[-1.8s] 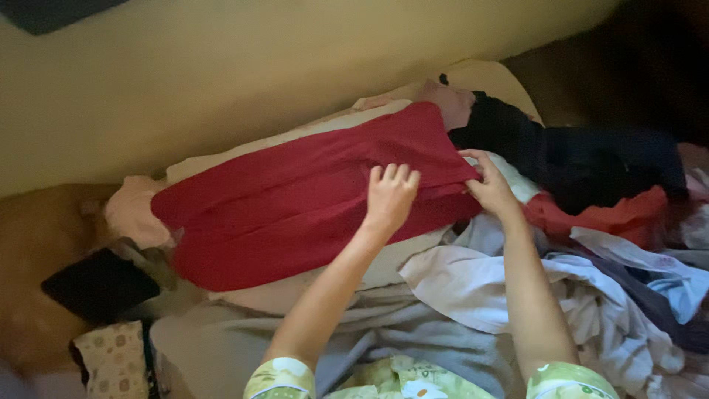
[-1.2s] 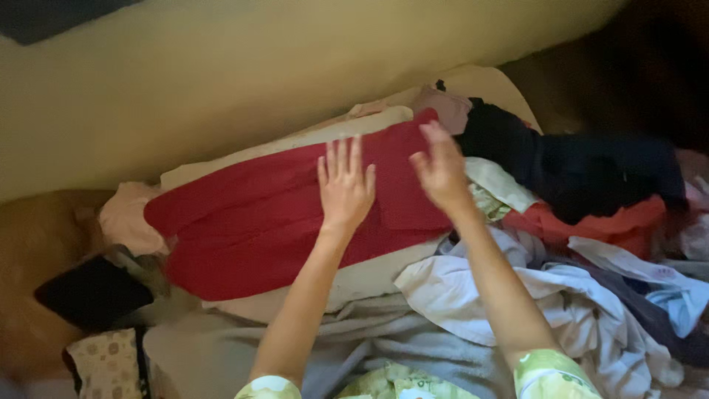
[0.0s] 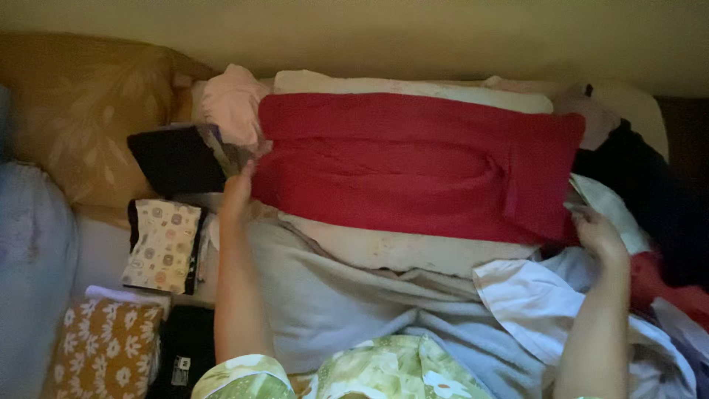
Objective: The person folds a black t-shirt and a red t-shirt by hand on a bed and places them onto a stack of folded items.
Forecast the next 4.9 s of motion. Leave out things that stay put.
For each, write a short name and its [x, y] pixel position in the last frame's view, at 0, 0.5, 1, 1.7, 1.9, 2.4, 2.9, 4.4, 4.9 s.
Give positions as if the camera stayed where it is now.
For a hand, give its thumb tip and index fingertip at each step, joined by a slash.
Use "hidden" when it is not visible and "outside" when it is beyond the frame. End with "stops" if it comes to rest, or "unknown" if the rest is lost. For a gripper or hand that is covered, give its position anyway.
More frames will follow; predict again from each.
red t-shirt: [412, 166] [399, 161] [411, 163] [409, 169] [414, 171] [414, 185] [406, 185] [418, 187] [424, 181]
left hand: [249, 161]/[255, 170] [240, 142]/[237, 142] [219, 157]/[218, 165] [295, 155]/[274, 143] [267, 148]/[273, 142] [266, 120]/[273, 115] [249, 123]/[247, 116] [256, 146]/[271, 144] [271, 151]/[278, 159]
right hand: [575, 208]/[572, 198] [566, 204]/[567, 212] [634, 224]/[615, 222] [470, 190]/[489, 159] [440, 166]/[445, 146] [461, 172]/[466, 133] [523, 189]/[515, 169] [390, 178]/[411, 138] [358, 175]/[365, 143]

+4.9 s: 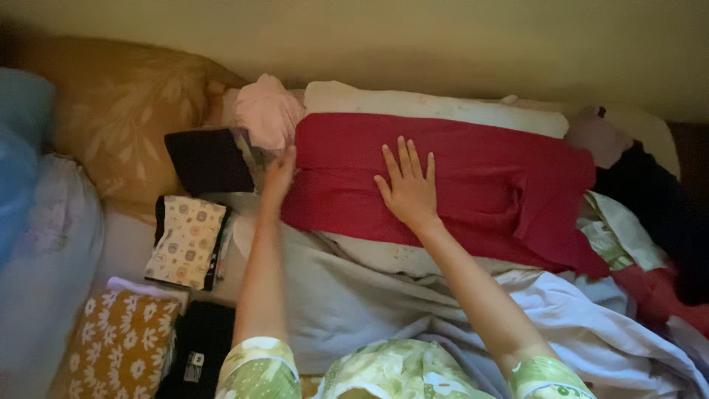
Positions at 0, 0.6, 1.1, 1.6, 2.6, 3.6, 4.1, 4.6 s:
red t-shirt: [441, 188] [440, 189] [385, 164] [462, 182] [468, 186] [482, 184] [460, 183] [460, 186]
left hand: [291, 150]/[296, 159] [286, 143]/[290, 148] [216, 57]/[247, 72] [521, 160]/[519, 138] [416, 139]/[403, 112] [433, 171]/[426, 146] [507, 197]/[482, 151] [463, 178]/[466, 146]
right hand: [377, 178]/[386, 147] [382, 179]/[391, 148] [368, 169]/[377, 139] [593, 169]/[525, 159] [503, 159]/[528, 138] [475, 170]/[476, 149] [517, 176]/[495, 168] [465, 182]/[480, 154]

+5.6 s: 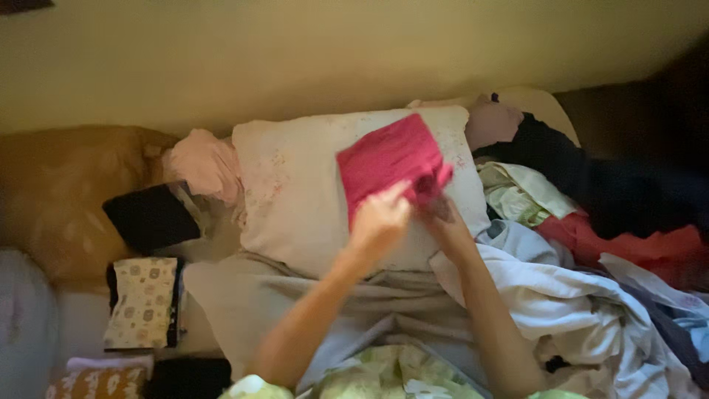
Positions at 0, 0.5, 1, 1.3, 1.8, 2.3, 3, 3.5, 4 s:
red t-shirt: [391, 166] [355, 179] [359, 180] [358, 181] [355, 180] [371, 177] outside outside outside
left hand: [405, 208]/[405, 187] [290, 164]/[266, 154] [280, 196]/[277, 198] [275, 204]/[272, 212] [341, 195]/[320, 167] [317, 175]/[305, 187] outside outside outside
right hand: [431, 215]/[435, 192] [398, 184]/[421, 164] [420, 184]/[432, 183] [422, 189]/[432, 194] [366, 195]/[367, 169] [411, 177]/[429, 176] [121, 361]/[123, 338] outside/[146, 382] outside

